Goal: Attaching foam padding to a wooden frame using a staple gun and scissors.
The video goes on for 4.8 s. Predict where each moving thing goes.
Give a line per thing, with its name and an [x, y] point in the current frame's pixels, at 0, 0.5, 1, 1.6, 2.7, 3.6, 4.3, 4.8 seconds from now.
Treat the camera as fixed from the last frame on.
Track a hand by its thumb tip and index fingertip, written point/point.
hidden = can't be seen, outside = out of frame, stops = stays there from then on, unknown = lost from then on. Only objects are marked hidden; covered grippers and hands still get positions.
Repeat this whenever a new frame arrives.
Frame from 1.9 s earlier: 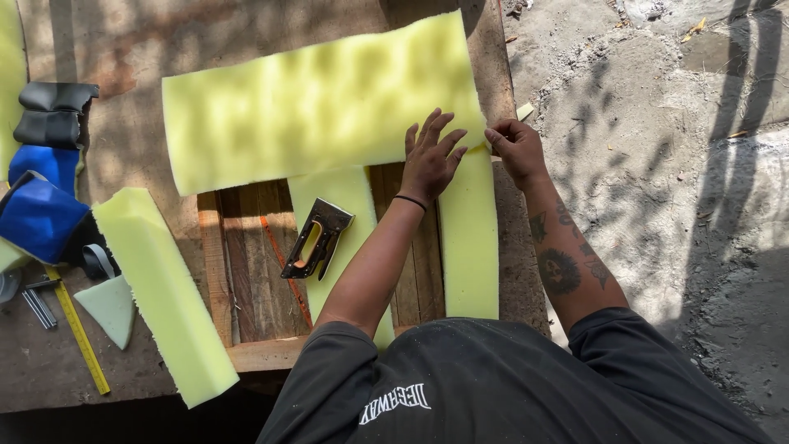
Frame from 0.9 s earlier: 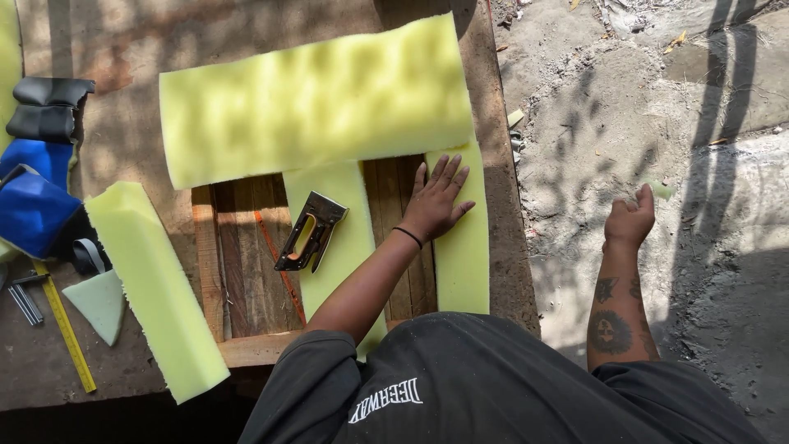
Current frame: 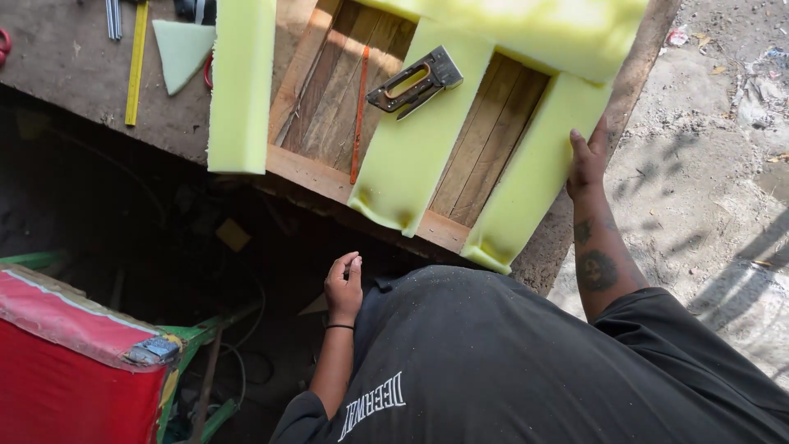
long yellow foam strip with a ragged edge: [243, 68] [243, 68] [252, 60] [246, 80] [289, 115] [228, 56] outside [214, 3]
left hand: [355, 260]/[357, 252] [253, 173]/[252, 168] [239, 96]/[219, 85] [228, 104]/[224, 93] [258, 148]/[249, 121] [158, 72]/[175, 34] outside/[113, 12] [190, 25]/outside
right hand: [577, 125]/[605, 108] [564, 158]/[583, 146] [465, 190]/[537, 193] [537, 115]/[555, 115] [467, 106]/[468, 101] [232, 117]/[196, 59] outside outside

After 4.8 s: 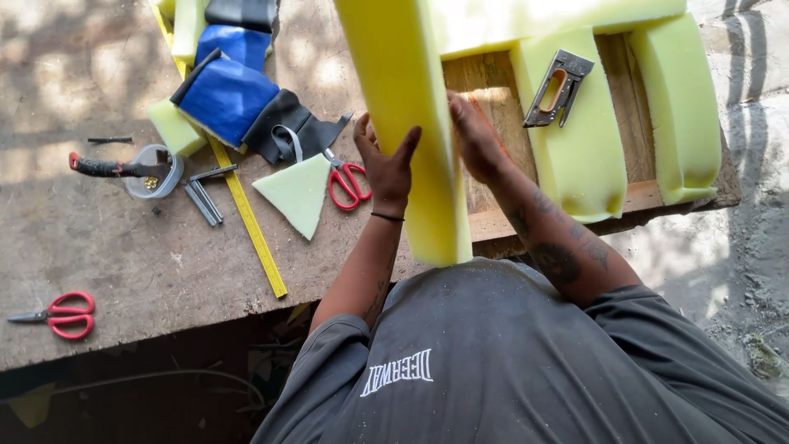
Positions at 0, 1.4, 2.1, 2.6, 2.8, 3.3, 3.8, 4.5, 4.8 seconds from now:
long yellow foam strip with a ragged edge: [407, 105] [443, 165] [449, 166] [446, 162] [446, 162] [446, 161] [445, 163] [439, 152] [443, 150]
orange hacksaw blade: [491, 128] [491, 128] [491, 128] [491, 128] [491, 128] [488, 122] [480, 218] [456, 253] [458, 251]
left hand: [424, 128]/[369, 114] [429, 157]/[409, 155] [417, 69]/[405, 52] [458, 250]/[418, 225] [453, 251]/[418, 233] [444, 245]/[417, 236] [445, 247]/[424, 234] [448, 259]/[420, 262] [454, 259]/[437, 234]
right hand: [445, 98]/[416, 92] [447, 212]/[468, 168] [452, 203]/[468, 162] [446, 200]/[464, 152] [458, 199]/[467, 152] [515, 179]/[512, 145] [514, 237]/[509, 225] [472, 250]/[467, 251] [469, 247]/[468, 250]

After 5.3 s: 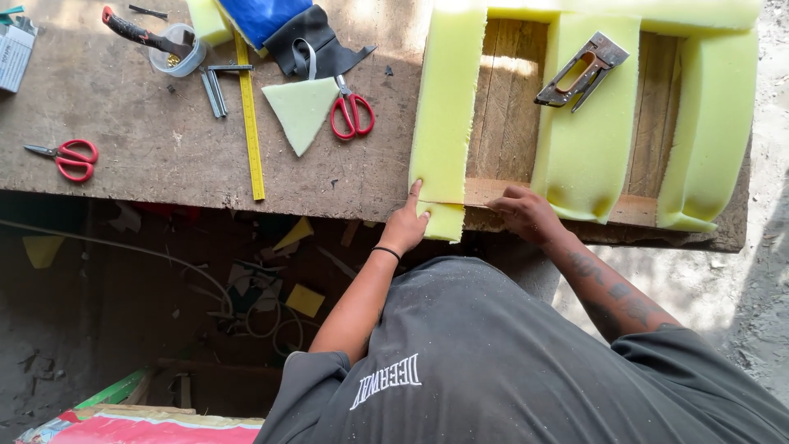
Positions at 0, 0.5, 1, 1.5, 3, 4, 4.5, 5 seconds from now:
long yellow foam strip with a ragged edge: [448, 109] [447, 108] [446, 110] [449, 110] [451, 107] [448, 98] [455, 93] [455, 107]
metal staple gun: [582, 73] [582, 73] [582, 73] [582, 73] [582, 73] [582, 73] [588, 79] [412, 207]
orange hacksaw blade: [459, 205] [458, 205] [464, 206] [453, 203] [516, 142] stops
yellow foam offcut block: [441, 222] [442, 223] [437, 223] [434, 219] [440, 238] hidden hidden hidden
left hand: [428, 214]/[419, 180] [427, 216]/[420, 180] [427, 218]/[420, 179] [427, 220]/[423, 178] [427, 205]/[424, 182] [549, 128]/[541, 114] [572, 94]/[571, 93] [420, 223]/[404, 221]
right hand: [500, 210]/[495, 211] [499, 209]/[495, 211] [506, 209]/[505, 210] [496, 208]/[497, 212] [442, 211]/[444, 173] [444, 187]/[444, 155] [448, 186]/[442, 164] [445, 207]/[426, 167]

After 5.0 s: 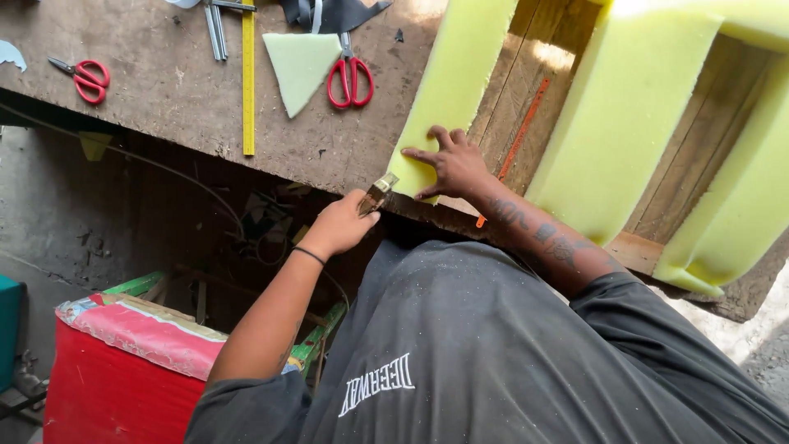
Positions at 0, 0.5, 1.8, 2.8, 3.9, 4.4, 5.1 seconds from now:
metal staple gun: [374, 197] [391, 187] [398, 190] [317, 140] [188, 253] [227, 248] [218, 239]
strip of metal staples: [232, 5] [232, 5] [232, 5] [232, 5] [232, 5] [239, 17] [245, 27]
left hand: [378, 215]/[368, 207] [386, 205]/[383, 201] [397, 208]/[387, 202] [320, 139]/[325, 118] [190, 235]/[197, 244] [230, 229]/[237, 241] [220, 211]/[225, 221]
right hand: [415, 200]/[407, 152] [417, 207]/[408, 152] [424, 209]/[408, 151] [351, 169]/[342, 131] [235, 13]/outside [245, 34]/[235, 16] [257, 42]/[250, 25]

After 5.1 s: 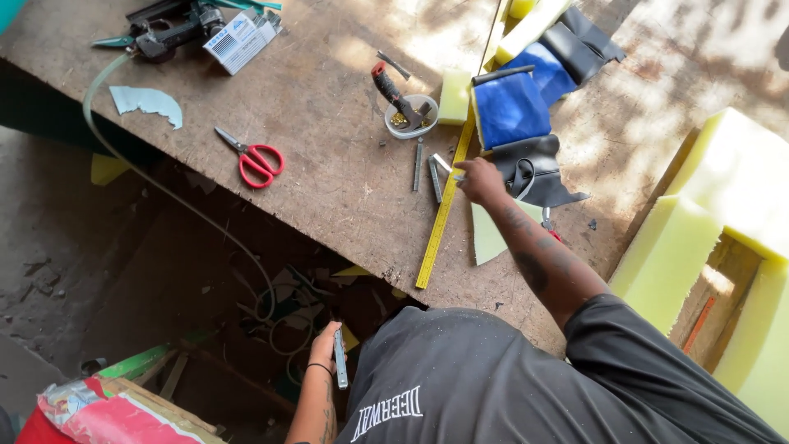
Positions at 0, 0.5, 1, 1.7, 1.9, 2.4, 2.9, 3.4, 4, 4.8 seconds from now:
long yellow foam strip with a ragged edge: [660, 271] [660, 271] [660, 271] [660, 271] [660, 271] [657, 289] [655, 286] [675, 294] [669, 290] [659, 277]
metal staple gun: [339, 358] [406, 297] [545, 335] [763, 400] [764, 412] [591, 400] [585, 367] [611, 393] [618, 382] [576, 300]
strip of metal staples: [445, 165] [481, 242] hidden hidden hidden hidden hidden hidden hidden hidden
left hand: [342, 323]/[341, 334] [415, 304]/[417, 239] [544, 349]/[568, 286] [734, 399]/[682, 322] [749, 432]/[673, 317] [580, 397]/[569, 376] [569, 373]/[548, 366] [588, 400]/[574, 389] [600, 394]/[578, 379] [672, 229]/[655, 203]
right hand: [457, 183]/[453, 166] [493, 244]/[486, 230] [638, 325]/[629, 258] outside/[745, 402] outside/[733, 401] [598, 371]/[583, 344] [592, 384]/[575, 338] [628, 407]/[598, 330] [636, 326]/[613, 302] [683, 261]/[693, 249]

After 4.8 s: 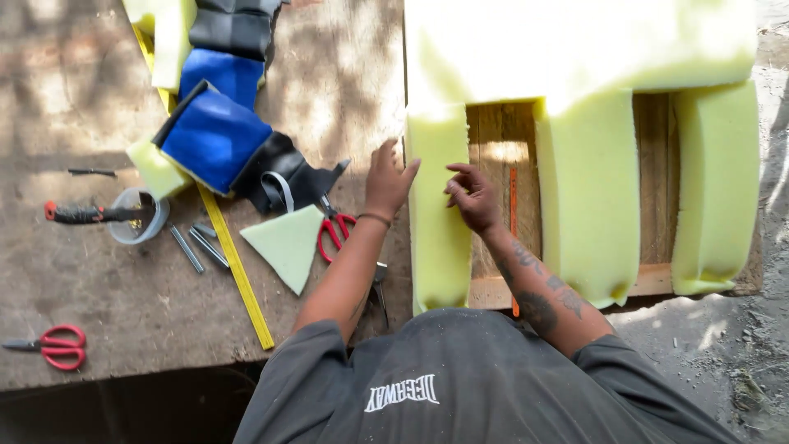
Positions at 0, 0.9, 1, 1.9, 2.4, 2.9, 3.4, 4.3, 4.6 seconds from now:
metal staple gun: [378, 286] hidden hidden hidden hidden hidden [358, 276] [424, 95] [419, 103]
left hand: [419, 160]/[397, 141] [411, 120]/[417, 118] [414, 118]/[419, 121] [408, 128]/[413, 118] [412, 119]/[418, 110] [400, 152]/[387, 142] [377, 299]/[361, 288] [414, 120]/[404, 119] [405, 130]/[399, 129]
right hand: [450, 180]/[450, 164] [436, 116]/[439, 114] [436, 114]/[438, 94] [429, 116]/[435, 109] [431, 107]/[433, 110] [422, 114]/[430, 109] [422, 117]/[433, 111] stops

